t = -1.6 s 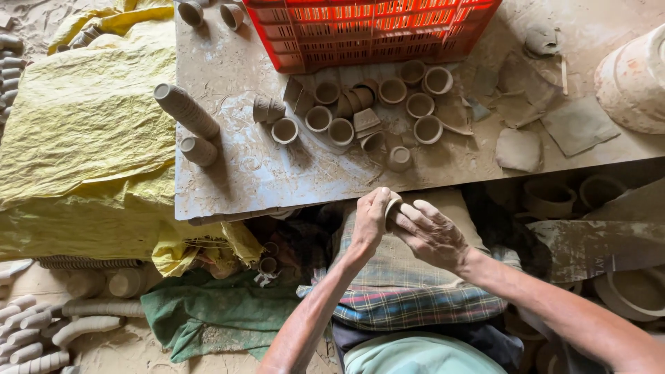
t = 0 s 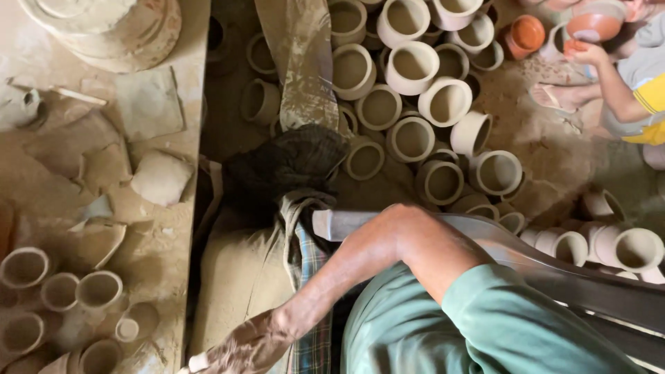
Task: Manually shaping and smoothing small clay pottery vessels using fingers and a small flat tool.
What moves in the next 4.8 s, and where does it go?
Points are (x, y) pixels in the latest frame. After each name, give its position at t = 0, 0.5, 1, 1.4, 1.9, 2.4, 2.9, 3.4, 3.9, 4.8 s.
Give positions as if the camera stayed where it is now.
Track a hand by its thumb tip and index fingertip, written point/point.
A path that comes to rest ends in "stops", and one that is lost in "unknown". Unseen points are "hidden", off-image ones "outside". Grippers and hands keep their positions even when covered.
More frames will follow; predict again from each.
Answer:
small clay cup: hidden hidden hidden (201, 349) (207, 354) (180, 371) (194, 340) (190, 348) outside (198, 337)
right hand: (240, 365)/(238, 361) (252, 342)/(245, 340) (250, 371)/(235, 371) (265, 302)/(261, 316) (224, 337)/(202, 355) (215, 359)/(232, 354) (213, 356)/(199, 360) (229, 350)/(219, 347) (196, 347)/(212, 359) (223, 341)/(208, 352)

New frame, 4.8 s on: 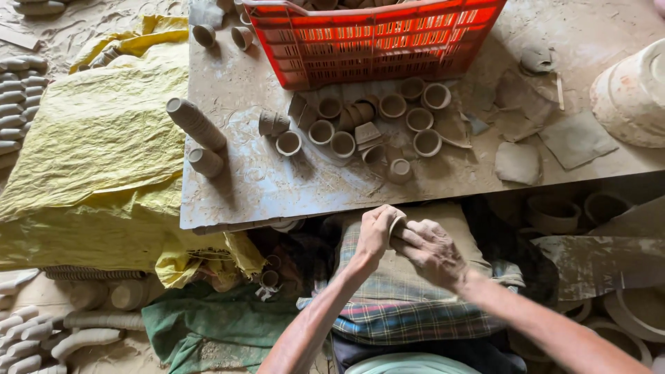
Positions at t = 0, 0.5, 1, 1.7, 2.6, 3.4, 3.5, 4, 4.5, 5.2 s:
small clay cup: (396, 230) (382, 221) (378, 230) (378, 228) (377, 228) (383, 232) (382, 232) (384, 232) (385, 233) (380, 228)
small flat grey-green smoothing tool: hidden (387, 234) hidden hidden (387, 236) (392, 242) (383, 243) (403, 225) (385, 242) (397, 224)
left hand: (392, 207)/(401, 220) (380, 205)/(387, 206) (368, 204)/(386, 215) (371, 207)/(385, 217) (370, 210)/(379, 208) (378, 208)/(389, 216) (375, 209)/(386, 218) (379, 206)/(394, 219) (380, 208)/(389, 221) (374, 203)/(388, 214)
right hand: (398, 251)/(391, 241) (391, 239)/(374, 239) (390, 241)/(378, 232) (392, 247)/(375, 238) (391, 231)/(371, 240) (394, 237)/(379, 244) (383, 256)/(377, 244) (415, 240)/(406, 225) (389, 254)/(376, 239) (408, 237)/(396, 225)

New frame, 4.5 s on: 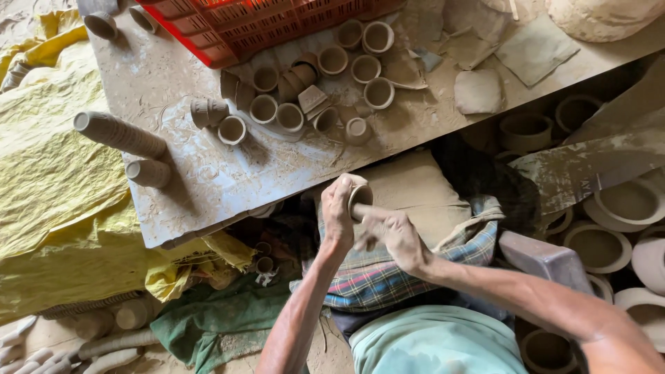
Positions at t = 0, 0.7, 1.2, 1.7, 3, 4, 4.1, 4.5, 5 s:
small clay cup: (359, 202) (351, 199) (356, 200) (359, 197) (356, 192) (352, 190) (349, 193) (330, 193) (342, 196)
small flat grey-green smoothing tool: (362, 211) (367, 192) (358, 214) (366, 213) (369, 205) (378, 184) (372, 193) (341, 204) (363, 194)
left hand: (347, 177)/(361, 187) (339, 174)/(358, 181) (341, 181)/(357, 183) (353, 179)/(364, 185) (345, 172)/(357, 177) (358, 180)/(349, 182) (357, 178)/(353, 181) (313, 170)/(333, 174) (352, 189)/(348, 178)
right hand: (368, 223)/(352, 209) (381, 203)/(366, 193) (363, 228)/(348, 214) (372, 228)/(364, 226) (372, 211)/(364, 218) (386, 181)/(373, 182) (380, 187)/(362, 187) (364, 210)/(344, 208) (363, 188)/(352, 204)

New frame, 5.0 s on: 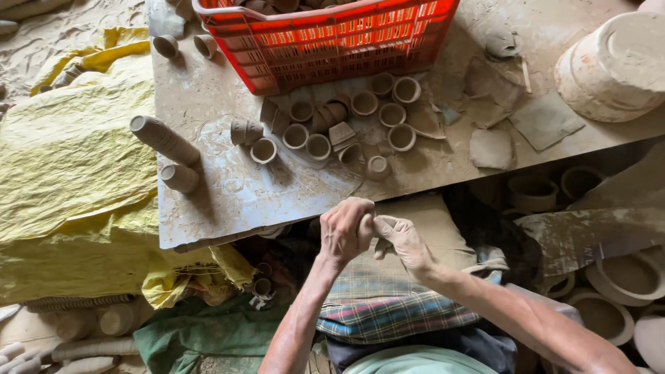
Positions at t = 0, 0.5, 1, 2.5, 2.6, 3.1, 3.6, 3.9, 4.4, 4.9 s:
small clay cup: (364, 222) (365, 215) (366, 224) (363, 217) (353, 217) (354, 220) (364, 225) (366, 223) (335, 222) (317, 211)
small flat grey-green smoothing tool: (380, 225) (371, 224) (376, 230) (380, 234) (379, 212) (360, 225) (386, 223) (387, 227) (413, 204) (408, 204)
left hand: (374, 217)/(371, 207) (356, 194)/(371, 204) (361, 202)/(372, 219) (362, 202)/(370, 206) (346, 196)/(360, 203) (344, 197)/(358, 208) (373, 208)/(365, 207) (379, 216)/(371, 214) (323, 200)/(345, 204) (327, 212)/(323, 203)
right hand: (381, 219)/(369, 233) (377, 222)/(360, 232) (384, 242)/(372, 233) (386, 232)/(376, 240) (391, 223)/(370, 220) (368, 242)/(358, 236) (392, 215)/(382, 220) (393, 220)/(379, 223) (427, 206)/(409, 201) (419, 210)/(403, 202)

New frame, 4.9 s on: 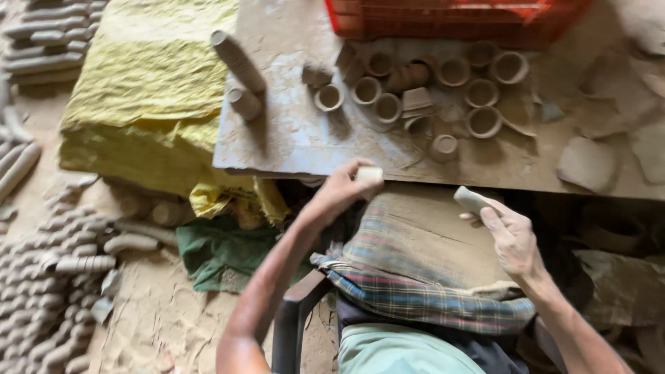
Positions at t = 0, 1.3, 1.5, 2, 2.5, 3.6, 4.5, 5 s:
small clay cup: (368, 177) (245, 91) stops
small clay cup: (445, 148) (445, 148) (445, 148) (458, 147) (429, 160) (415, 186) stops
small flat grey-green smoothing tool: (470, 199) (463, 195) (459, 198) (481, 200) (488, 196) (544, 164) (549, 157) (549, 157)
rounded dusty sanding pad: (588, 164) (588, 164) (588, 164) (588, 164) (588, 164) (588, 164) (591, 173) (605, 159)
left hand: (378, 180)/(376, 169) (239, 129)/(224, 122) (248, 134)/(241, 121) (462, 166)/(467, 133) (416, 144)/(438, 158) (396, 166)/(423, 184) stops
right hand: (481, 211)/(465, 196) (473, 218)/(461, 197) (472, 218)/(459, 199) (481, 218)/(473, 198) (484, 213)/(474, 193) (538, 165)/(547, 153) (577, 199)/(607, 171) (654, 158)/(643, 144)

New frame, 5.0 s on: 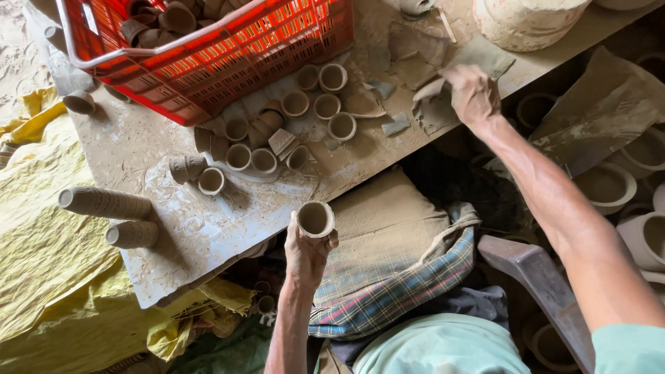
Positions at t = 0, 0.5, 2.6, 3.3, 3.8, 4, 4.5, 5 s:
small clay cup: (315, 220) (316, 226) (362, 225) (361, 235) (367, 240) (372, 242) (358, 249) (359, 245)
rounded dusty sanding pad: (433, 98) (410, 124) (391, 223) (394, 225) (399, 232) (395, 232) (393, 240) (384, 237)
left hand: (292, 213)/(321, 214) (292, 212)/(328, 216) (370, 236)/(357, 210) (384, 249)/(353, 209) (367, 232)/(351, 210) (394, 242)/(374, 221) (359, 243)/(350, 221) (365, 237)/(356, 228)
right hand: (460, 78)/(447, 73) (424, 95)/(410, 104) (365, 189)/(366, 203) (369, 194)/(365, 205) (369, 195)/(371, 210) (364, 203)/(347, 216) (361, 213)/(344, 220) (355, 197)/(345, 215)

